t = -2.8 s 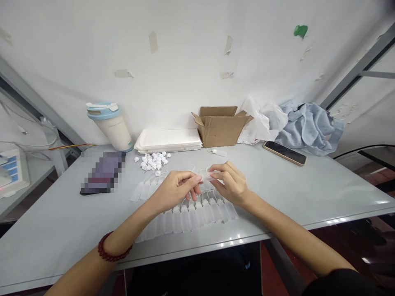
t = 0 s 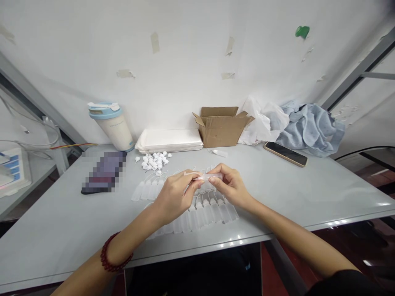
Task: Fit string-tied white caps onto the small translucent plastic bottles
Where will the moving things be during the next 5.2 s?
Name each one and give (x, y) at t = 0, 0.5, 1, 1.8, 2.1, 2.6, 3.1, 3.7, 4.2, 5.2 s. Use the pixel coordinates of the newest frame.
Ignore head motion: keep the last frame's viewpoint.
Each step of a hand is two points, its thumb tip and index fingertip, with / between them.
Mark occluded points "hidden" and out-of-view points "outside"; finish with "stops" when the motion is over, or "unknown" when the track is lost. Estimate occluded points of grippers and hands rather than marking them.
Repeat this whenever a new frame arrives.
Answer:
small translucent plastic bottle: (211, 178) (216, 163) (224, 155) (222, 150) stops
small translucent plastic bottle: hidden hidden (217, 180) (217, 180) (217, 180) (219, 178) (216, 169) (210, 187) (210, 182) (209, 181)
white bottle cap: (201, 178) (207, 162) (218, 154) (216, 150) stops
white bottle cap: hidden hidden hidden hidden hidden (172, 161) (189, 170) (201, 176) (201, 177) (200, 181)
left hand: (200, 181)/(204, 184) (179, 165)/(183, 161) (160, 170)/(161, 173) (159, 170)/(161, 168) (167, 161)/(166, 164) (175, 163)/(175, 165) (191, 169)/(191, 170) (201, 178)/(201, 175) (202, 178)/(200, 177) (204, 182)/(200, 192)
right hand: (209, 177)/(209, 179) (213, 161)/(213, 162) (225, 158)/(221, 154) (224, 158)/(220, 156) (218, 174)/(222, 178) (219, 178)/(228, 181) (215, 169)/(218, 173) (209, 186)/(208, 190) (207, 179)/(208, 188) (207, 174)/(206, 178)

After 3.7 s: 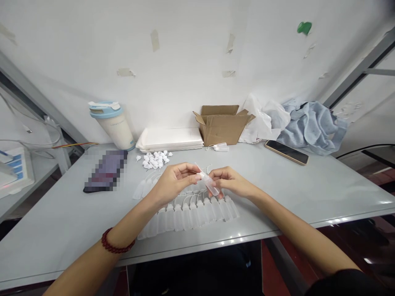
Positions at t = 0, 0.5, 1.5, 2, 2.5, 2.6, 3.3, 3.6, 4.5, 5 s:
small translucent plastic bottle: (211, 185) (211, 180) (210, 179) (208, 177) (206, 173) (206, 174) (207, 173) (207, 171) (209, 175) (210, 171)
left hand: (202, 177)/(202, 174) (203, 177)/(201, 176) (205, 180)/(200, 190) (202, 181)/(200, 182) (201, 177)/(199, 176) (202, 176)/(199, 176) (201, 178)/(201, 179) (202, 177)/(202, 180) (201, 179)/(200, 187) (203, 176)/(200, 190)
right hand: (210, 184)/(209, 189) (208, 177)/(209, 186) (207, 172)/(207, 177) (207, 175)/(205, 174) (209, 169)/(210, 177) (210, 169)/(210, 177) (212, 167)/(217, 180) (212, 167)/(218, 180) (211, 170)/(211, 176) (212, 170)/(209, 171)

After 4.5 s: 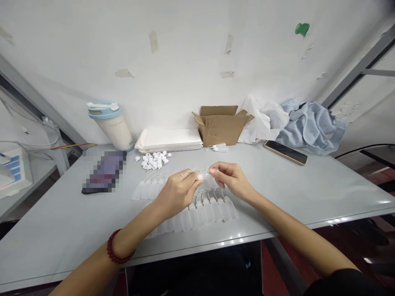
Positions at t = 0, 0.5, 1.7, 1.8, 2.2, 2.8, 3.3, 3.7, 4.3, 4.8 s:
small translucent plastic bottle: (208, 175) (208, 172) (208, 177) (209, 176) (208, 178) (217, 157) (221, 154) stops
white bottle cap: (200, 177) (200, 174) (202, 179) (201, 179) (201, 180) (209, 156) (214, 154) stops
left hand: (200, 180)/(199, 187) (202, 177)/(199, 190) (203, 182)/(194, 197) (202, 179)/(192, 196) (202, 182)/(189, 196) (171, 167)/(171, 168) (160, 165)/(158, 168) (163, 163)/(161, 164) (181, 168)/(179, 168) (186, 171)/(183, 170)
right hand: (210, 170)/(210, 177) (211, 171)/(208, 171) (209, 171)/(215, 181) (209, 173)/(207, 177) (210, 172)/(208, 180) (220, 154)/(215, 157) (224, 155)/(223, 151) (225, 153)/(224, 151) (212, 179)/(219, 181) (212, 177)/(219, 181)

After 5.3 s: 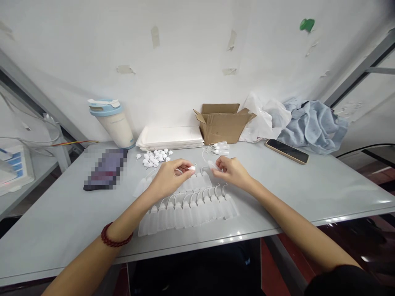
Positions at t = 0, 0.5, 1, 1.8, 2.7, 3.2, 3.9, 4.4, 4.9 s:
small translucent plastic bottle: (214, 167) (209, 172) (208, 174) (209, 172) (209, 172) (209, 173) (208, 171) (211, 173) (211, 174)
white bottle cap: (193, 168) (197, 169) (198, 171) (198, 171) (198, 169) (198, 171) (199, 168) (200, 174) (203, 176)
left hand: (195, 170)/(194, 170) (199, 172)/(198, 170) (200, 173)/(198, 177) (201, 174)/(200, 171) (203, 174)/(200, 169) (200, 171)/(199, 176) (199, 170)/(198, 170) (201, 171)/(199, 184) (204, 179)/(204, 178)
right hand: (212, 170)/(218, 170) (207, 176)/(207, 171) (207, 177)/(206, 172) (206, 177)/(206, 174) (206, 175)/(206, 173) (206, 176)/(206, 174) (209, 170)/(207, 172) (206, 175)/(205, 173) (210, 170)/(213, 180)

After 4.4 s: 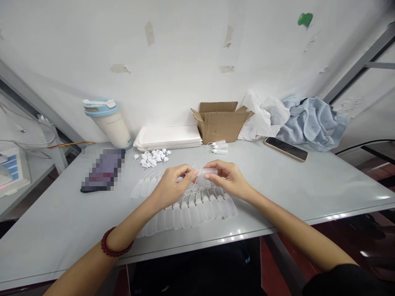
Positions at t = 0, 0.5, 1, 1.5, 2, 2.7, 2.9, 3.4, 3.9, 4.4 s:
small translucent plastic bottle: (209, 173) (209, 174) (208, 172) (208, 174) (208, 172) (207, 170) (213, 158) (220, 157) (225, 154) (224, 155)
white bottle cap: (197, 173) (201, 176) (197, 172) (200, 175) (199, 174) (199, 172) (205, 157) (211, 157) (217, 154) (216, 155)
left hand: (199, 170)/(197, 184) (202, 179)/(202, 177) (198, 169)/(198, 184) (203, 175)/(203, 182) (200, 173)/(200, 188) (200, 174)/(202, 176) (187, 163)/(189, 166) (166, 161)/(172, 160) (167, 163)/(171, 164) (170, 163)/(173, 160)
right hand: (204, 175)/(204, 172) (208, 169)/(212, 180) (206, 175)/(202, 170) (208, 167)/(209, 178) (208, 171)/(203, 170) (209, 164)/(208, 172) (215, 157)/(212, 160) (218, 158)/(216, 154) (222, 157)/(222, 154) (214, 164)/(215, 166)

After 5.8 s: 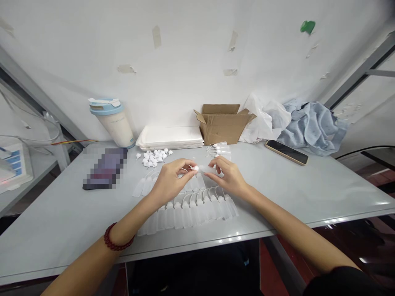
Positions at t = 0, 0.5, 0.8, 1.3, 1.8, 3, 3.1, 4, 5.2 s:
white bottle cap: (196, 169) (197, 170) (197, 172) (198, 174) (199, 171) (201, 175) stops
left hand: (197, 170)/(197, 168) (198, 171)/(199, 171) (198, 173)/(200, 172) (199, 176)/(200, 173) (201, 170)/(199, 182) (203, 174)/(199, 188) (204, 175)/(200, 187) (203, 175)/(200, 191) (204, 175)/(202, 184)
right hand: (206, 173)/(210, 170) (206, 176)/(207, 172) (206, 177)/(206, 172) (207, 170)/(206, 175) (209, 169)/(206, 173) (210, 172)/(206, 174) (210, 170)/(208, 176) (210, 168)/(216, 181) (209, 170)/(211, 178)

